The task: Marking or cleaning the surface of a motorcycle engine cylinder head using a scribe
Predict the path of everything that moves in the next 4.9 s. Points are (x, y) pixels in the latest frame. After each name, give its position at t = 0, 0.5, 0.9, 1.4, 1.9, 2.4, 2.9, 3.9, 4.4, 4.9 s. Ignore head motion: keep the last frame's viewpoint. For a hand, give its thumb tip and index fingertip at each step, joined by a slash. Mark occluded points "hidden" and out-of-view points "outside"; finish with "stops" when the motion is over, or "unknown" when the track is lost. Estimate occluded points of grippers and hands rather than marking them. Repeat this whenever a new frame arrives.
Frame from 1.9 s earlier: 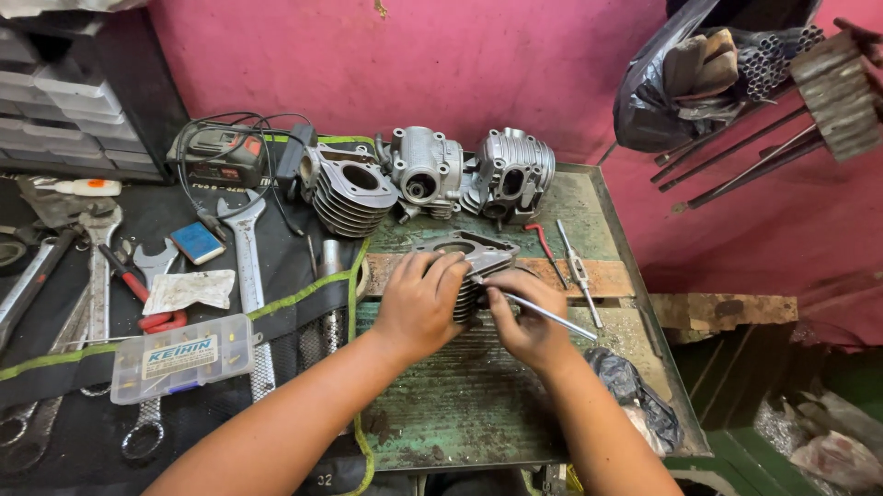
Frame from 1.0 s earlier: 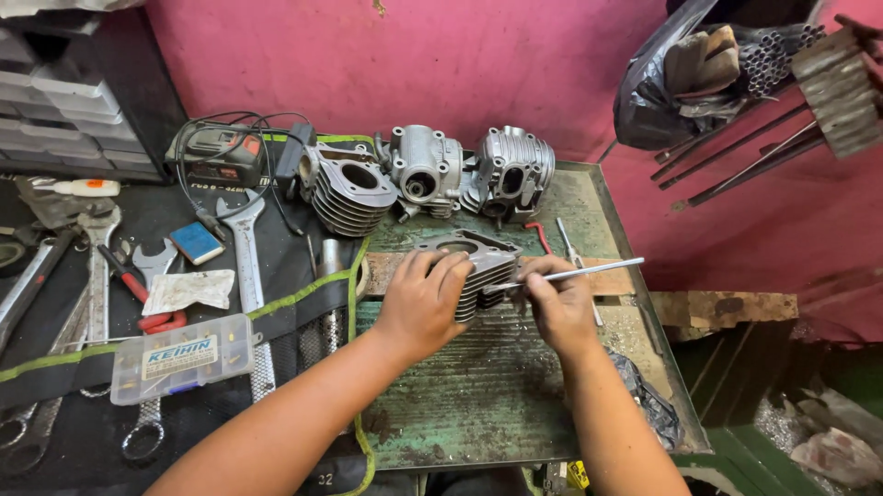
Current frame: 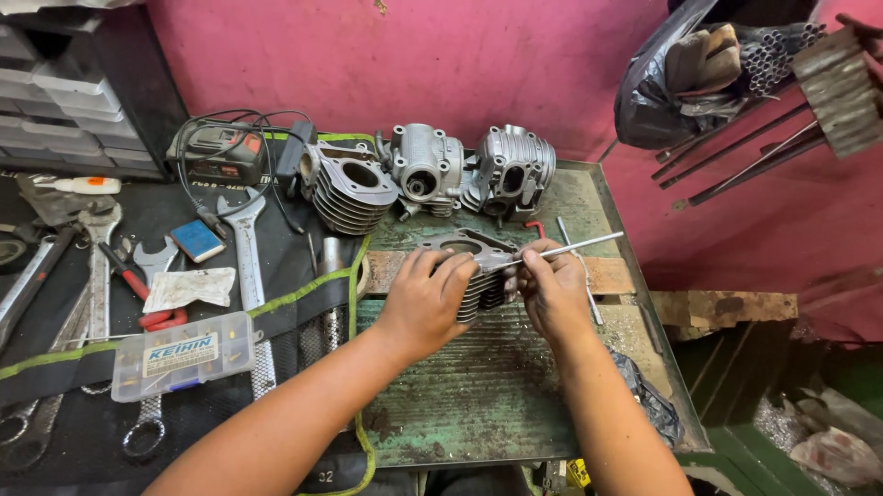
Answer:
finned aluminium engine cylinder block: (465, 270) (468, 269) (466, 269) (463, 270) (462, 270) (464, 270) (463, 270) (447, 262) (462, 291) (456, 286)
long thin metal scribe: (556, 251) (592, 280) (559, 274) (529, 299) (538, 305) (569, 280) (567, 268) (596, 283) (579, 285) (533, 283)
left hand: (461, 322)/(473, 263) (464, 307)/(465, 251) (467, 310)/(470, 258) (456, 316)/(473, 261) (454, 313)/(463, 251) (467, 306)/(459, 246) (466, 308)/(457, 246) (456, 272)/(412, 231) (448, 259)/(421, 249) (448, 257)/(434, 246)
right hand: (526, 251)/(520, 257) (548, 261)/(543, 260) (522, 256)/(521, 257) (486, 276)/(482, 280) (488, 278)/(481, 284) (529, 255)/(527, 265) (524, 254)/(522, 264) (560, 267)/(558, 263) (538, 267)/(530, 261) (510, 260)/(494, 244)

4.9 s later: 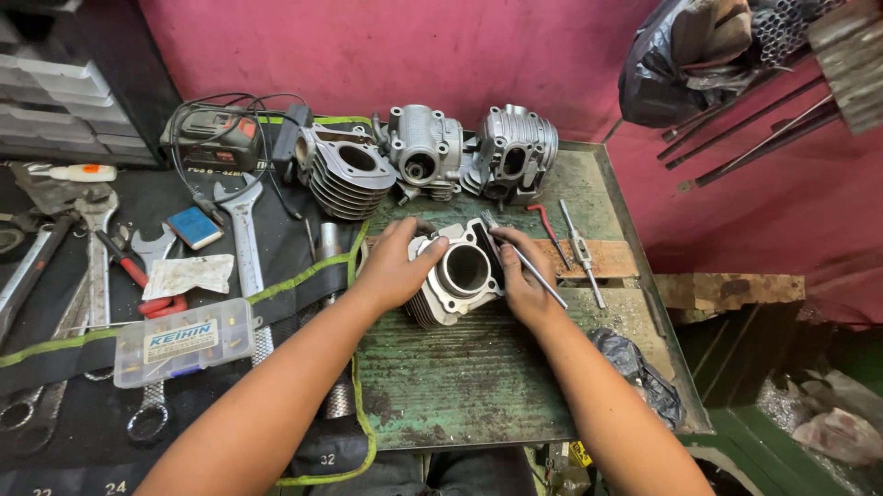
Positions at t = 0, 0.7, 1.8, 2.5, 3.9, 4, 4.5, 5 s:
finned aluminium engine cylinder block: (454, 271) (446, 270) (454, 246) (459, 266) (456, 263) (458, 263) (462, 270) (463, 275)
long thin metal scribe: (531, 267) (520, 267) (580, 270) (535, 280) (579, 251) (589, 251) (580, 251) (566, 285)
left hand: (445, 242)/(432, 231) (434, 237)/(430, 233) (451, 258)/(423, 255) (471, 289)/(436, 199) (474, 285)/(454, 210) (472, 286)/(455, 211) (476, 299)/(468, 224) (475, 301)/(469, 228)
right hand: (508, 244)/(492, 228) (493, 244)/(482, 229) (553, 237)/(534, 223) (511, 250)/(494, 223) (512, 237)/(507, 235) (527, 226)/(521, 225) (519, 229)/(512, 235) (505, 251)/(500, 249)

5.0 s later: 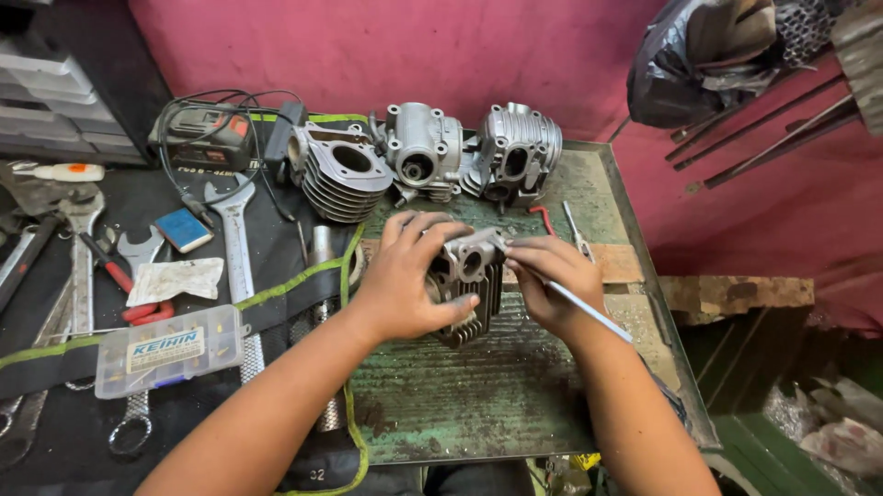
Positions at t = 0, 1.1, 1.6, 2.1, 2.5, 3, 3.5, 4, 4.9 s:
long thin metal scribe: (570, 296) (577, 304) (586, 277) (584, 273) (574, 266) (585, 299) (598, 286) (604, 259) (598, 287)
left hand: (473, 310)/(469, 234) (481, 308)/(465, 243) (478, 308)/(464, 244) (477, 308)/(465, 240) (472, 301)/(458, 235) (480, 315)/(473, 250) (493, 325)/(484, 264) (494, 329)/(489, 268) (488, 351)/(475, 248)
right hand: (506, 258)/(501, 256) (508, 267)/(502, 276) (519, 247)/(513, 256) (521, 245)/(513, 251) (512, 247)/(506, 251) (521, 265)/(516, 267) (528, 261)/(519, 273) (542, 256)/(531, 266) (537, 265)/(526, 274)

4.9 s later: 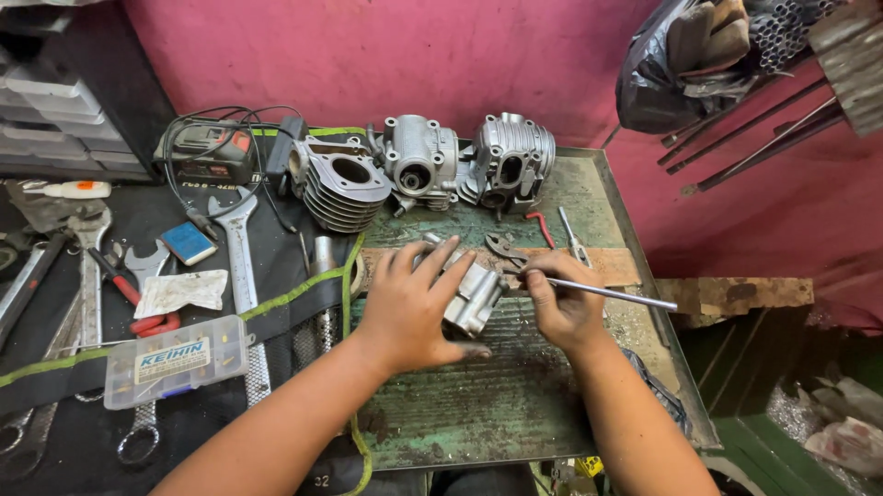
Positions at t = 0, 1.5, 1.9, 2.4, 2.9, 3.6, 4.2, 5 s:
long thin metal scribe: (592, 289) (574, 318) (577, 337) (570, 339) (582, 334) (559, 348) (556, 348) (568, 325)
left hand: (486, 354)/(471, 254) (489, 335)/(473, 260) (488, 336)/(473, 263) (486, 336)/(474, 263) (487, 335)/(474, 262) (479, 324)/(469, 262) stops
right hand: (532, 269)/(522, 278) (507, 294)/(508, 301) (508, 312)/(501, 314) (512, 300)/(505, 305) (517, 301)/(511, 303) (501, 310)/(495, 311) (494, 314)/(491, 310) (504, 295)/(498, 293)

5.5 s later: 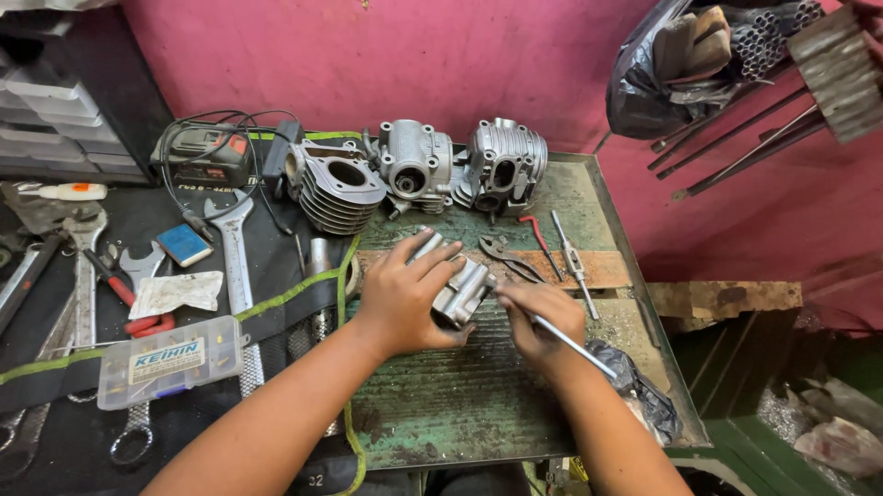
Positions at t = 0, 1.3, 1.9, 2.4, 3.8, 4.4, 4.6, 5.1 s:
long thin metal scribe: (557, 333) (554, 332) (555, 334) (561, 325) (566, 310) (562, 319) stops

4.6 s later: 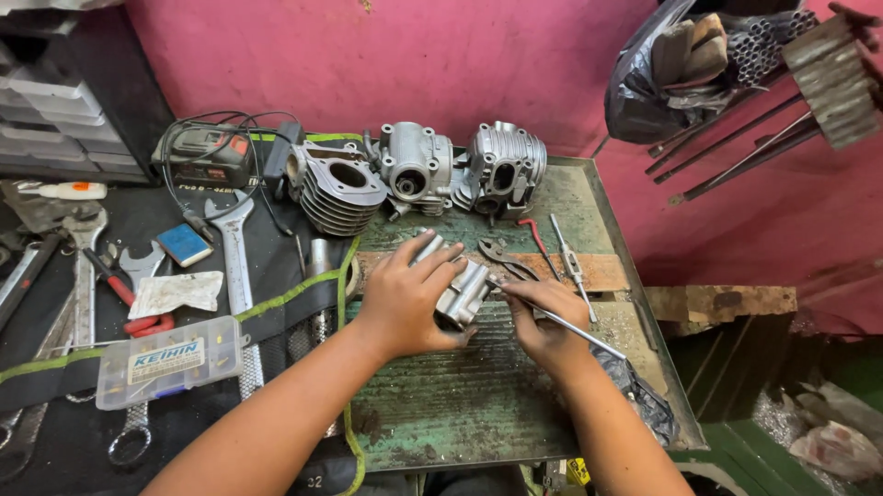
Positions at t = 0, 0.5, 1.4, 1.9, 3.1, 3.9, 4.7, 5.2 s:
long thin metal scribe: (560, 321) (558, 319) (558, 333) (553, 334) (556, 340) (566, 337) (576, 338) (575, 327)
left hand: (475, 326)/(465, 262) (473, 327)/(464, 263) (475, 326)/(464, 262) (473, 329)/(464, 262) (479, 331)/(461, 262) (472, 328)/(463, 262) (468, 304)/(441, 267) (459, 292)/(436, 257)
right hand: (505, 289)/(499, 289) (504, 284)/(500, 284) (493, 295)/(487, 298) (504, 286)/(498, 288) (486, 319)/(484, 319) (507, 297)/(504, 297) (519, 297)/(519, 294) (510, 290)/(512, 284)

